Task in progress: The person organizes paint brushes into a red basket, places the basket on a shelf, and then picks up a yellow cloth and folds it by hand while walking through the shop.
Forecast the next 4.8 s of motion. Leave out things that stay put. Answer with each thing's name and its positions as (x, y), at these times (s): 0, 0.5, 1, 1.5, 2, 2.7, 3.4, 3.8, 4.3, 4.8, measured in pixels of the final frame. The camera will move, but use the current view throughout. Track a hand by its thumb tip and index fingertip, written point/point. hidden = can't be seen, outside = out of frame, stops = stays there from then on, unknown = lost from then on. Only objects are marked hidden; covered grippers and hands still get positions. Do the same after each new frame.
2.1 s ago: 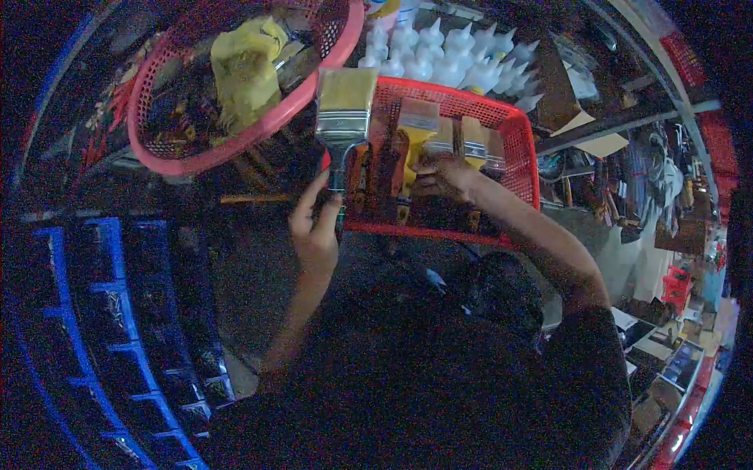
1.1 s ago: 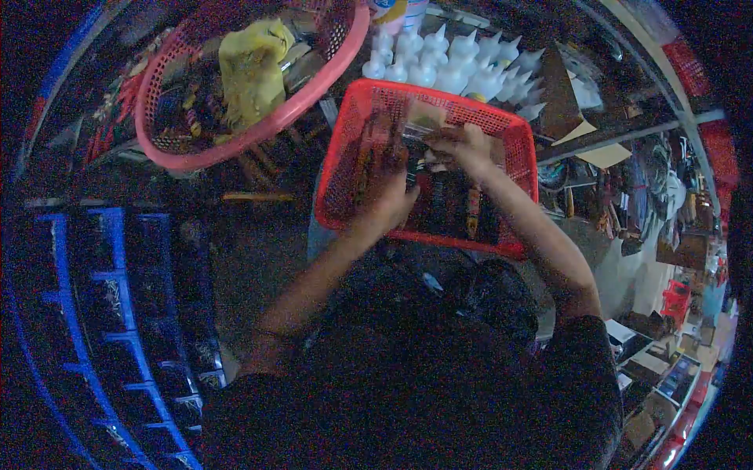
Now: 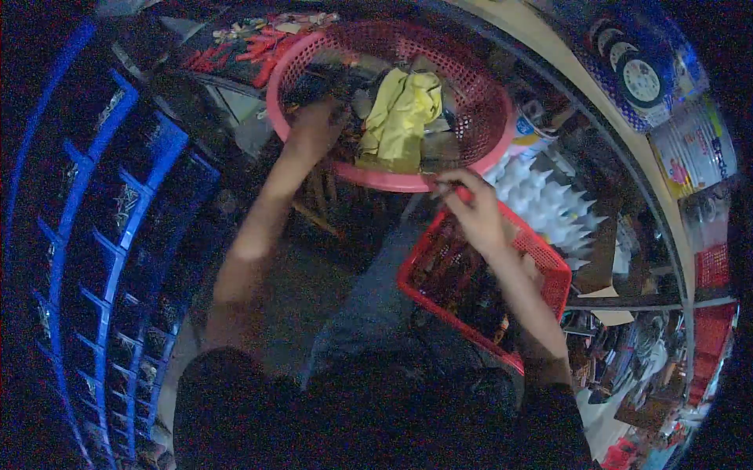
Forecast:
wide paint brush with dark green handle: hidden hidden hidden (511, 262) (492, 255) (493, 249) (482, 257) stops
wide paint brush with yellow and blue handle: hidden hidden hidden hidden hidden hidden hidden hidden (447, 134) (491, 171)
left hand: (345, 117)/(341, 108) (356, 104)/(352, 100) (350, 125)/(350, 104) (484, 310)/(470, 289) (479, 302)/(489, 257) (481, 271)/(473, 252) (396, 153)/(388, 144) (393, 144)/(385, 138) (421, 138)/(420, 123) (443, 185)/(440, 178)
right hand: (444, 190)/(444, 178) (491, 197)/(487, 179) (553, 251)/(549, 242) (533, 255)/(527, 254) (504, 252)/(504, 245) (512, 227)/(512, 225) (447, 161)/(437, 150) (442, 142)/(431, 134) (482, 117)/(487, 110) (557, 186)/(550, 179)

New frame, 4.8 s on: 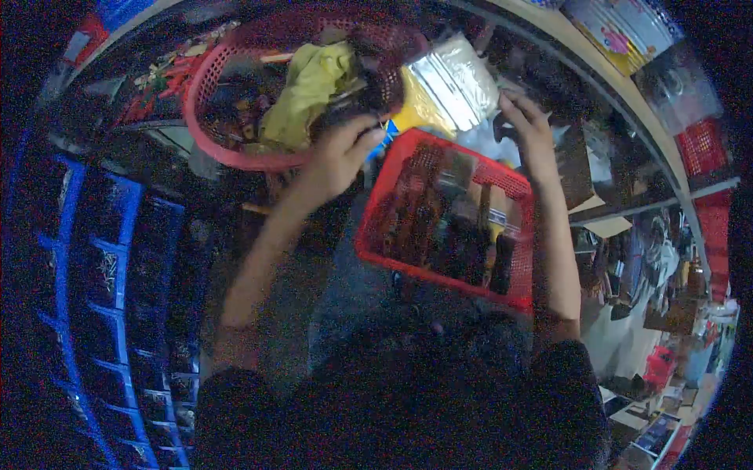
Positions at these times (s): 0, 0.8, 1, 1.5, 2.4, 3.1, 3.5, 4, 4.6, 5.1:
wide paint brush with yellow and blue handle: (426, 106) (432, 188) (427, 173) (322, 110) hidden hidden hidden hidden hidden hidden
wide paint brush with dark handle: hidden hidden hidden hidden hidden hidden hidden (395, 85) (513, 231) (506, 210)
paint brush with black handle: hidden hidden hidden hidden hidden hidden hidden hidden (523, 241) (526, 222)
left hand: (378, 135)/(376, 131) (426, 235)/(419, 224) (414, 222)/(402, 206) (314, 147)/(298, 131) (390, 85)/(385, 84) (400, 76)/(396, 76) (398, 51)/(397, 55) (394, 149)/(384, 120) (479, 299)/(484, 261) (503, 260)/(501, 245)
right hand: (503, 101)/(494, 97) (469, 155)/(464, 156) (473, 150)/(461, 149) (464, 203)/(456, 188) (445, 135)/(439, 124) (409, 79)/(404, 74) (411, 77)/(406, 73) (437, 171)/(424, 162) (493, 272)/(497, 256) (515, 245)/(510, 250)

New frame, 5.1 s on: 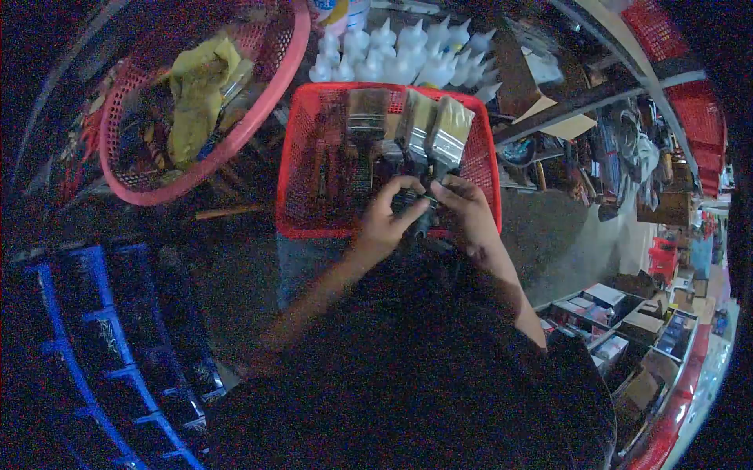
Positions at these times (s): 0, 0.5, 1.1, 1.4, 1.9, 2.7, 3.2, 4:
wide paint brush with dark handle: (415, 148) (413, 147) (416, 148) (417, 151) (348, 131) (382, 141) (458, 158) (446, 152)
left hand: (426, 205)/(420, 189) (424, 190)/(421, 178) (419, 188)/(419, 181) (419, 184)/(406, 162) (358, 172)/(340, 156) (387, 189)/(370, 169) (466, 200)/(451, 171) (425, 192)/(412, 175)
right hand: (438, 184)/(436, 190) (461, 169)/(461, 168) (442, 161)/(438, 155) (419, 168)/(414, 173) (415, 156)/(415, 152) (413, 167)/(409, 160) (464, 173)/(458, 176) (450, 179)/(449, 174)

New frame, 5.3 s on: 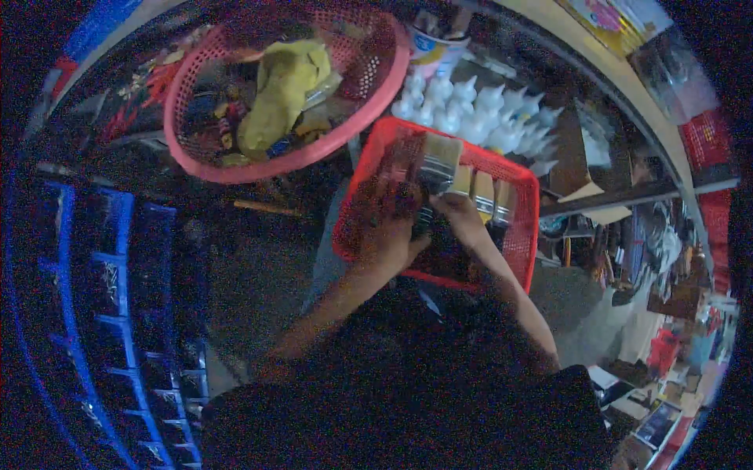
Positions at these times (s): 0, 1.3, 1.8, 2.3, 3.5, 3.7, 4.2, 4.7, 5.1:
narrow paint brush with yellow and red handle: hidden hidden hidden hidden (242, 114) (309, 114) (374, 161) (348, 183) (347, 196)
narrow paint brush with yellow and red handle: hidden hidden hidden hidden (314, 127) (357, 140) (495, 195) (483, 204) (396, 184)
left hand: (425, 237)/(414, 190) (339, 155)/(330, 143) (300, 107)/(302, 100) (293, 104)/(292, 98) (286, 140)/(287, 111) (333, 147)/(330, 121) (383, 176)/(389, 177) (349, 197)/(352, 195) (351, 213)/(347, 210)
right hand: (431, 200)/(434, 200) (409, 167)/(408, 166) (321, 163)/(320, 160) (323, 167)/(324, 161) (315, 157)/(323, 138) (337, 163)/(343, 142) (483, 206)/(482, 194) (480, 215)/(476, 214) (393, 196)/(387, 197)

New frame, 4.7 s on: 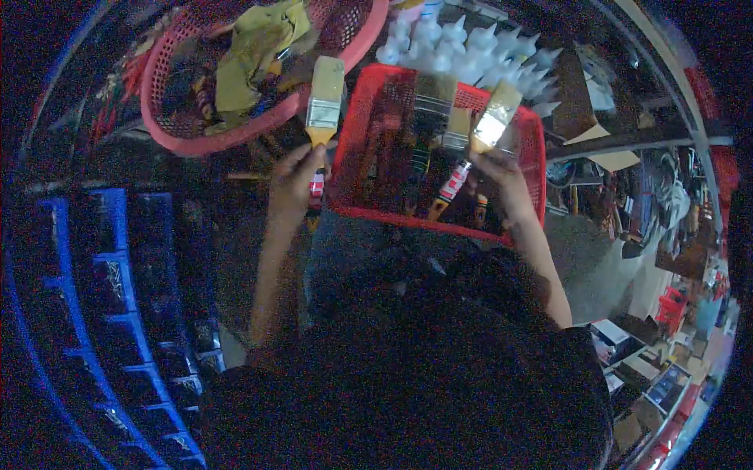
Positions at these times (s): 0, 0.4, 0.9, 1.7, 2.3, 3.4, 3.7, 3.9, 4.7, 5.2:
red rectangular basket: (437, 155) (437, 155) (437, 155) (437, 155) (437, 155) (437, 155) (438, 163) (447, 165) (477, 166) (419, 89)
narrow paint brush with yellow and red handle: (320, 135) (321, 149) (311, 156) (354, 139) (381, 135) (388, 149) (388, 149) (388, 149) hidden hidden
narrow paint brush with yellow and red handle: (478, 146) (379, 132) (374, 142) hidden hidden (370, 151) (370, 151) (370, 151) hidden hidden
left hand: (323, 150)/(329, 147) (327, 166)/(326, 164) (314, 170)/(320, 172) (360, 158)/(348, 147) (401, 134)/(391, 121) (337, 151)/(321, 148) (346, 173)/(337, 172) (340, 190)/(334, 189) (340, 194)/(338, 175) (175, 117)/(191, 94)
right hand: (474, 156)/(470, 156) (375, 144)/(369, 146) (370, 139)/(365, 140) (413, 151)/(417, 122) (540, 174)/(544, 149) (530, 184)/(534, 172) (541, 193)/(542, 184) (556, 204)/(558, 193) (627, 203)/(625, 188) (621, 106)/(617, 89)

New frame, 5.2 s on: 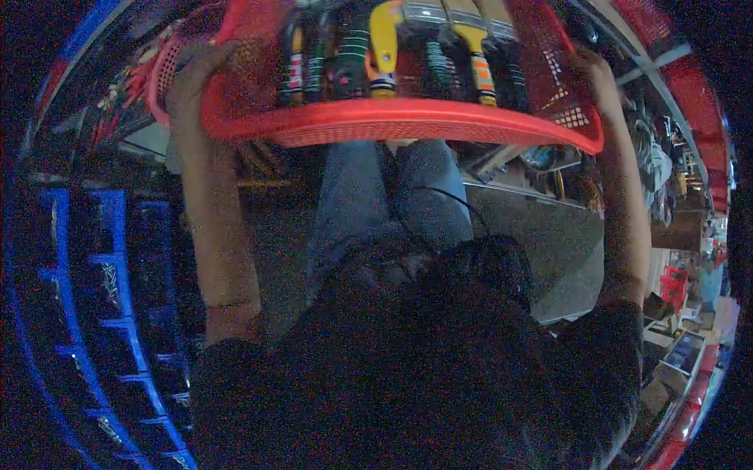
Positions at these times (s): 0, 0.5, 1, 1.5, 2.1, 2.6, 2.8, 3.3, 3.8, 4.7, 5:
red rectangular basket: (400, 65) (273, 55) (234, 13) (244, 23) (234, 45) (269, 8) stops
yellow cloth: (254, 54) (254, 54) (254, 54) (254, 54) (254, 54) (254, 54) (254, 54) (302, 73) (264, 50) (392, 57) (491, 100)
left hand: (217, 55)/(228, 45) (116, 120)/(120, 109) (124, 71)/(132, 62) (149, 68)/(157, 64) (149, 75)/(148, 71) (151, 108)/(150, 95) (239, 87)/(236, 78) (289, 90)/(284, 82) (219, 30)/(228, 21) (372, 137)/(353, 100) (430, 141)/(397, 66)
right hand: (574, 61)/(568, 50) outside outside outside (443, 129)/(433, 138) (472, 121)/(466, 116) (428, 87)/(420, 83) (316, 44)/(314, 48) (308, 18)/(298, 27) (399, 89)/(390, 28) (490, 119)/(489, 79)

